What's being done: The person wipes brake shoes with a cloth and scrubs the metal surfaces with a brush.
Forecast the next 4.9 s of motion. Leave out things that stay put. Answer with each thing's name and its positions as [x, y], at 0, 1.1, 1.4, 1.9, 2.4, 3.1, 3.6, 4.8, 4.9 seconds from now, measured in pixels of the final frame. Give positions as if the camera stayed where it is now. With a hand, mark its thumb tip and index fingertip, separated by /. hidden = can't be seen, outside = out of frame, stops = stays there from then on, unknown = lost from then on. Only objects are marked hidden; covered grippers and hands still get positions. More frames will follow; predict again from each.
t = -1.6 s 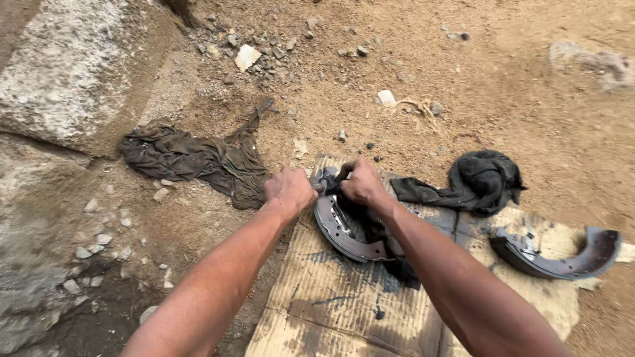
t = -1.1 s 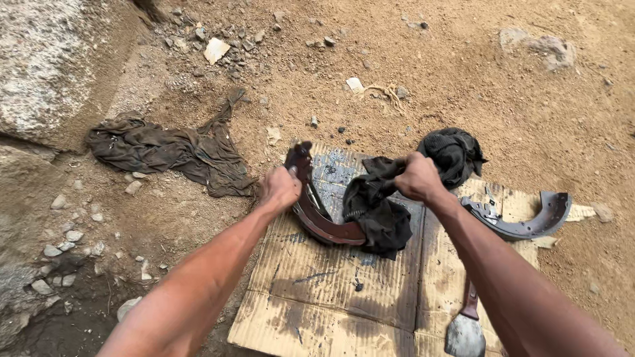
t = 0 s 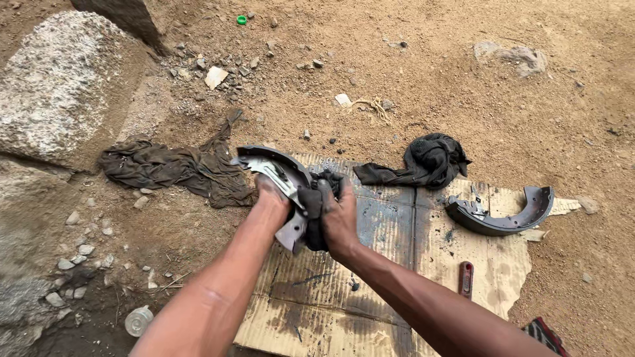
reddish brake shoe with silver lever: [290, 180] [287, 159] [284, 156] [300, 170] [315, 198] [300, 223] [320, 263] [362, 278] [362, 278]
black wiping rag: [319, 206] [330, 188] [340, 169] [356, 165] [362, 171] [446, 209] [468, 221] [439, 235] [439, 235]
left hand: [270, 171]/[281, 161] [256, 145]/[263, 133] [260, 149]/[267, 132] [272, 142]/[293, 141] [308, 158]/[319, 171] [304, 216]/[308, 220] [339, 245]/[330, 239] [462, 226]/[464, 225] [483, 246]/[506, 237]
right hand: [322, 181]/[324, 175] [344, 146]/[346, 140] [360, 140]/[363, 131] [375, 124]/[379, 114] [358, 134]/[363, 119] [432, 192]/[435, 185] [462, 207]/[455, 194] outside outside

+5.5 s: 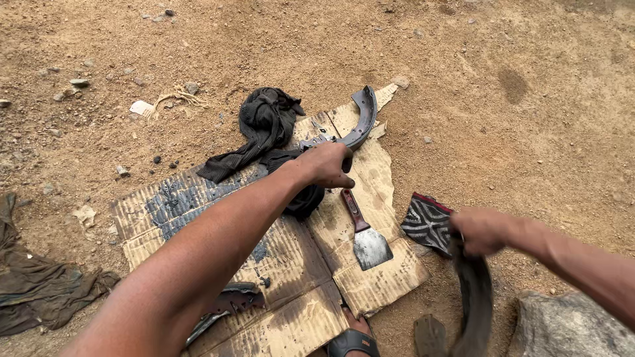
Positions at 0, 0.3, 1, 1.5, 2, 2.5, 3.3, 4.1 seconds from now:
black wiping rag: [300, 193] [300, 193] [300, 193] [300, 193] [300, 193] [300, 193] [257, 197] [142, 212]
dirty brown brake shoe: [474, 293] [416, 191] [319, 156] [310, 160] [218, 171] [65, 254] [94, 283] [54, 248]
dirty brown brake shoe: [430, 336] [430, 336] [406, 339] [434, 275] [295, 164] [201, 244] [211, 228] [242, 238]
left hand: [348, 185]/[340, 171] [394, 203]/[382, 167] [314, 136]/[318, 149] [295, 143]/[304, 154] [216, 146]/[225, 150] [58, 243]/[65, 241] [109, 252]/[92, 265] [166, 180]/[149, 191]
right hand: [460, 246]/[462, 243] [398, 142]/[408, 137] [429, 342]/[441, 338] [466, 235]/[460, 245] [301, 106]/[295, 117] [189, 190]/[188, 203] [272, 173]/[263, 174] [183, 214]/[171, 187]

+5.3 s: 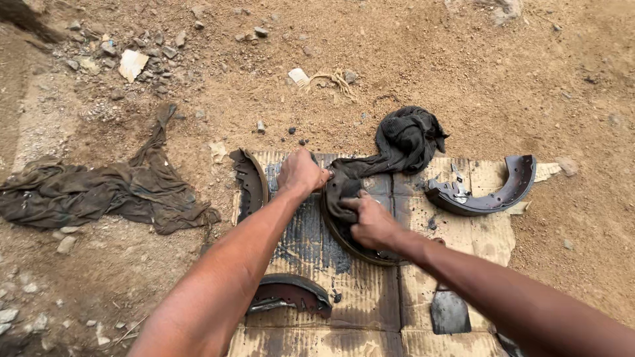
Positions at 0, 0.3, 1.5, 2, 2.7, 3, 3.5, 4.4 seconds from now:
black wiping rag: [343, 194] [366, 190] [412, 189] stops
dirty brown brake shoe: [345, 234] [352, 230] [329, 222] [326, 224] [324, 228] stops
scraper with red handle: [449, 305] [449, 305] [443, 293] [389, 168] [350, 182] [352, 178] [374, 163] [381, 168]
left hand: [327, 174]/[308, 167] [332, 183]/[313, 174] [322, 201]/[312, 204] [306, 205]/[295, 202] [308, 204]/[295, 194] stops
right hand: [359, 225]/[337, 200] [387, 184]/[369, 170] [434, 285]/[444, 280] [380, 166]/[388, 160] [343, 186]/[357, 166] [342, 183]/[363, 162] [365, 167]/[377, 153] [363, 184]/[368, 186]

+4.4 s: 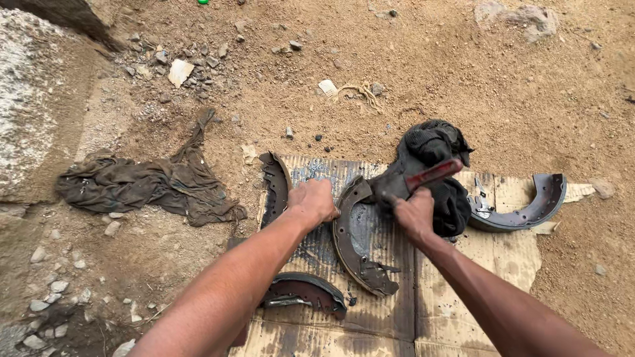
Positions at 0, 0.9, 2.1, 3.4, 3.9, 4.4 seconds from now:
scraper with red handle: [409, 183] [367, 193] [382, 182] [371, 185] [360, 192] [365, 182]
right hand: [389, 198]/[395, 200] [370, 203]/[367, 199] [374, 196]/[384, 190] [370, 209]/[383, 179] [370, 224]/[384, 185] [370, 209]/[384, 178]

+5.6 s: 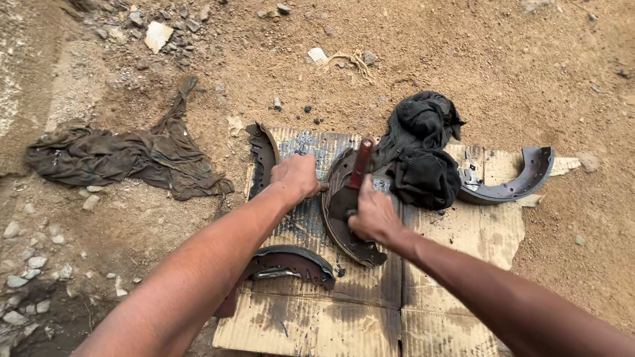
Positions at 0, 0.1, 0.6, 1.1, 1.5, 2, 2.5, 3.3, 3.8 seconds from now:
scraper with red handle: [354, 182] [353, 174] [350, 167] [349, 192] [344, 195] [347, 180] [354, 182] [356, 197] [349, 181]
left hand: [318, 187]/[310, 172] [315, 189]/[310, 175] [310, 182]/[306, 172] [313, 179]/[305, 174] [316, 173]/[300, 165] [336, 180]/[338, 169] [327, 182]/[313, 168] [325, 180]/[315, 174] [331, 183]/[316, 173]
right hand: [363, 202]/[369, 169] [361, 204]/[368, 169] [364, 197]/[370, 158] [369, 215]/[357, 177] [371, 219]/[356, 177] [366, 205]/[360, 181] [370, 209]/[362, 179] [378, 218]/[366, 192] [370, 209]/[362, 186]

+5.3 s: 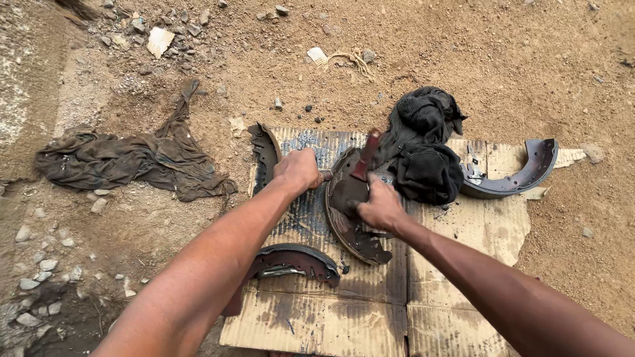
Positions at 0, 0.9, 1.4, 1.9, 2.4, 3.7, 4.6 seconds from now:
scraper with red handle: [358, 176] [374, 149] [362, 177] [361, 148] [358, 188] [342, 182] [357, 175]
left hand: [315, 180]/[309, 176] [325, 179]/[314, 173] [330, 173]/[314, 166] [327, 178]/[311, 170] [324, 177]/[311, 171] [326, 177]/[313, 170] [331, 196]/[324, 170]
right hand: [352, 204]/[363, 180] [358, 181]/[368, 167] [355, 205]/[360, 181] [357, 188]/[361, 165] [363, 218]/[364, 205] [356, 210]/[363, 201] [348, 191]/[361, 189]

